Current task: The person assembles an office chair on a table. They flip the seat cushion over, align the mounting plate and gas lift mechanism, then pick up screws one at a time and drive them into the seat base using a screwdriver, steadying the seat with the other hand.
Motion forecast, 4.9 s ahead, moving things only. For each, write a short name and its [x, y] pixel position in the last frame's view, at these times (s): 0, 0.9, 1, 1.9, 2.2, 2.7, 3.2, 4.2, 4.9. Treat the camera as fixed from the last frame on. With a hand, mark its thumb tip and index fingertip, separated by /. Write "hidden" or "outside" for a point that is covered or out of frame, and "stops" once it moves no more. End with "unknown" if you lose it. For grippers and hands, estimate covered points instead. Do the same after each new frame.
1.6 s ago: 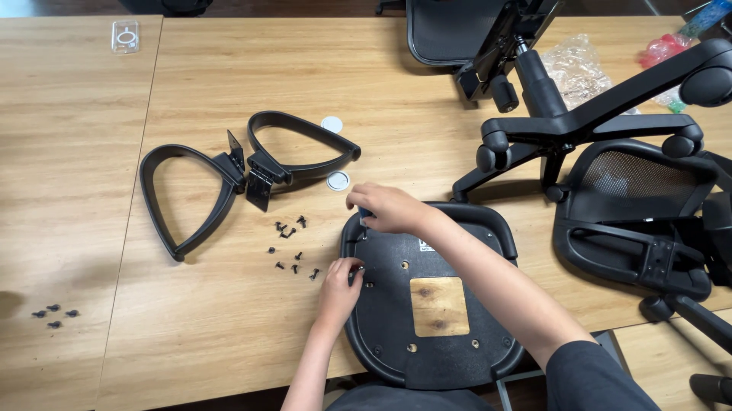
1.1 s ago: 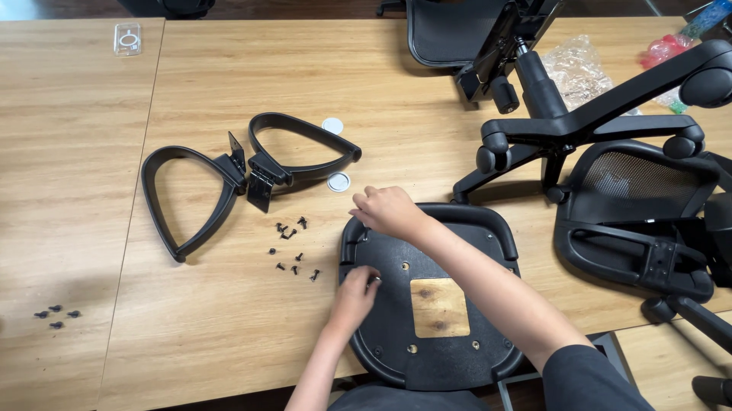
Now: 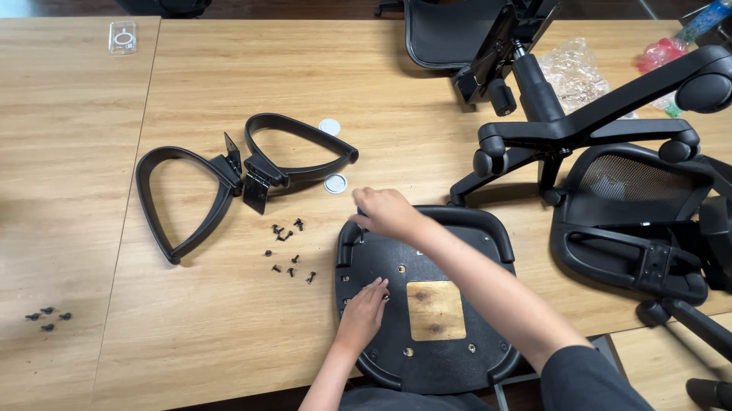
blue-handled screwdriver: [361, 213] [356, 219] [356, 218] [349, 229] [355, 229] [351, 229] [355, 223] [425, 336] [421, 349]
left hand: [384, 300]/[384, 295] [383, 301]/[382, 295] [382, 301]/[382, 295] [382, 301]/[381, 294] [382, 302]/[382, 295] [383, 301]/[381, 295] [375, 300]/[374, 295] [371, 329]/[376, 321] [372, 327]/[369, 320]
right hand: [355, 223]/[361, 207] [351, 220]/[355, 211] [348, 217]/[355, 208] [356, 229]/[350, 219] [363, 225]/[357, 224] [359, 225]/[357, 223] [355, 225]/[364, 214] [421, 348]/[429, 323] [415, 350]/[427, 339]

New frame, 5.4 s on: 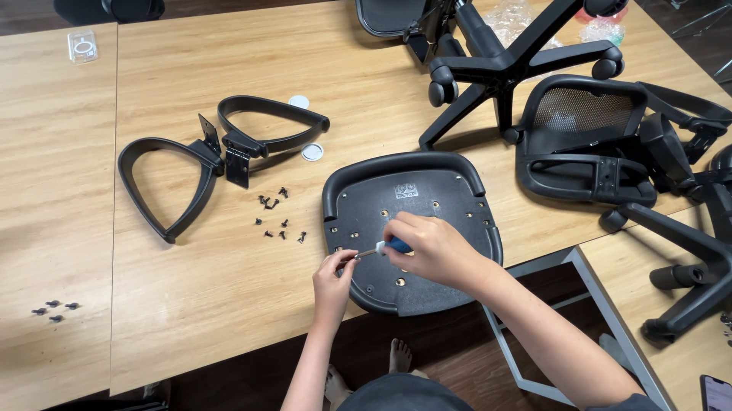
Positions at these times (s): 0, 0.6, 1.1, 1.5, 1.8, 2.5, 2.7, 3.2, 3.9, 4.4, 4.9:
blue-handled screwdriver: [389, 245] [394, 240] [394, 263] [382, 274] [380, 272] [376, 275] [370, 276] [368, 277] [369, 278] [362, 277] [368, 279]
small silver screw: [357, 256] [358, 257] [369, 278] [367, 284] [367, 284] [365, 286] [365, 285] [365, 287] hidden hidden hidden
left hand: [354, 261]/[356, 252] [355, 261]/[358, 254] [370, 281]/[368, 275] [367, 289]/[364, 282] [363, 287]/[365, 282] [361, 286]/[365, 283] [361, 286]/[363, 279] [356, 286]/[342, 276] [357, 286]/[352, 285] stops
right hand: [385, 251]/[392, 241] [387, 240]/[397, 229] [383, 266]/[394, 256] [373, 276]/[380, 268] [372, 275]/[379, 266] [370, 281]/[376, 270] [374, 283]/[372, 269] [371, 290]/[363, 273] [360, 286]/[367, 277] [356, 284]/[358, 269] [354, 283]/[366, 274]

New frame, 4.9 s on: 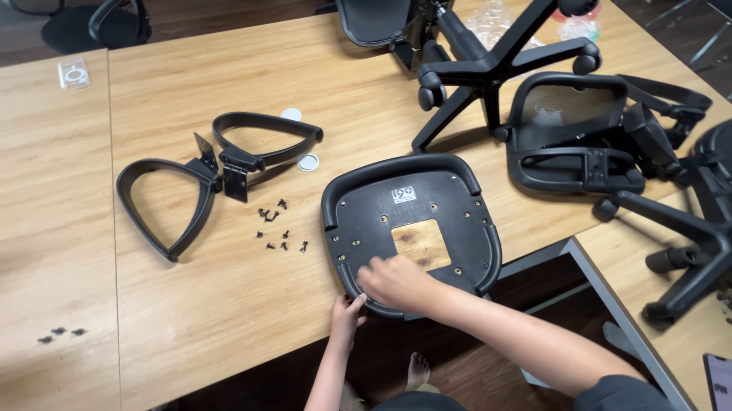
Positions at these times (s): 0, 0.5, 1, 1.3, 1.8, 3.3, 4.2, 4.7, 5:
right hand: [363, 290]/[374, 281] [376, 288]/[372, 276] [370, 295]/[375, 279] [370, 292]/[378, 281] [376, 298]/[373, 290] [382, 303]/[387, 293] [387, 294]/[377, 282] [374, 296]/[383, 284] [382, 297]/[384, 288]

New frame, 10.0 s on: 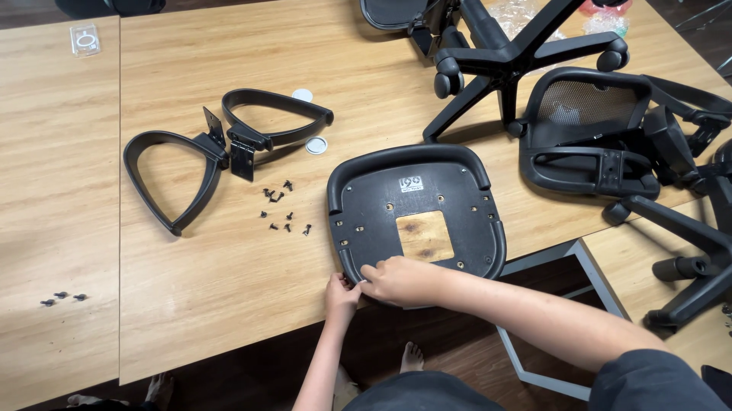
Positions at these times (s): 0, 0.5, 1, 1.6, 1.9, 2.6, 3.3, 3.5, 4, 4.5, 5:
blue-handled screwdriver: [374, 277] [371, 283] [372, 284] [364, 285] [371, 275] [442, 212] [507, 199] [511, 200] [494, 157] [487, 152] [487, 152]
small silver screw: hidden hidden hidden hidden hidden [351, 217] [434, 213] [439, 214] [467, 162] [463, 161] [460, 162]
left hand: [364, 281]/[346, 276] [362, 281]/[349, 277] [362, 281]/[346, 276] [333, 260]/[324, 266] [296, 239]/[287, 230] [350, 220]/[349, 215] [430, 216]/[435, 209] [433, 217]/[438, 211] [432, 219]/[433, 217] [440, 210]/[442, 206] [439, 210]/[441, 206]
right hand: [380, 294]/[374, 287] [377, 295]/[370, 287] [380, 297]/[368, 288] [359, 302]/[358, 295] [369, 276]/[373, 271] [440, 212]/[445, 208] [506, 198]/[510, 198] [510, 198]/[514, 199] [490, 158]/[498, 155] [482, 153]/[489, 150] [483, 153]/[489, 150]

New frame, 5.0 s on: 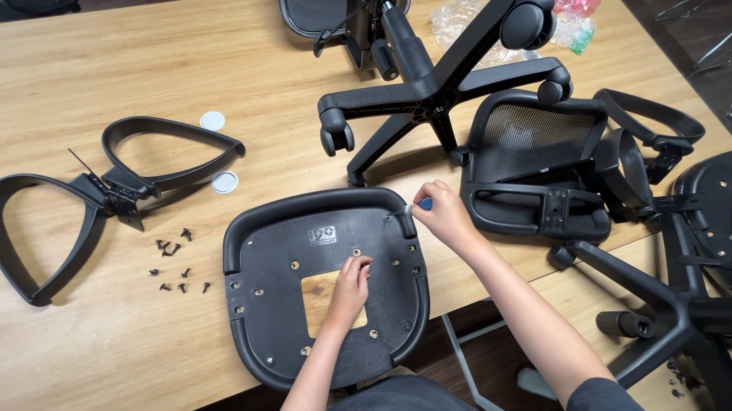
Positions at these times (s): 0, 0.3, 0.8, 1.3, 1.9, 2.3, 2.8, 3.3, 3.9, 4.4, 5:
blue-handled screwdriver: [417, 207] [418, 207] [417, 207] [412, 210] [405, 207] [398, 199] [401, 202] [405, 205] stops
right hand: [412, 208]/[420, 204] [412, 208]/[420, 204] [411, 207]/[419, 203] [408, 218]/[410, 212] [403, 213]/[403, 204] [397, 203]/[400, 194] [402, 208]/[404, 193] [407, 206]/[418, 193] stops

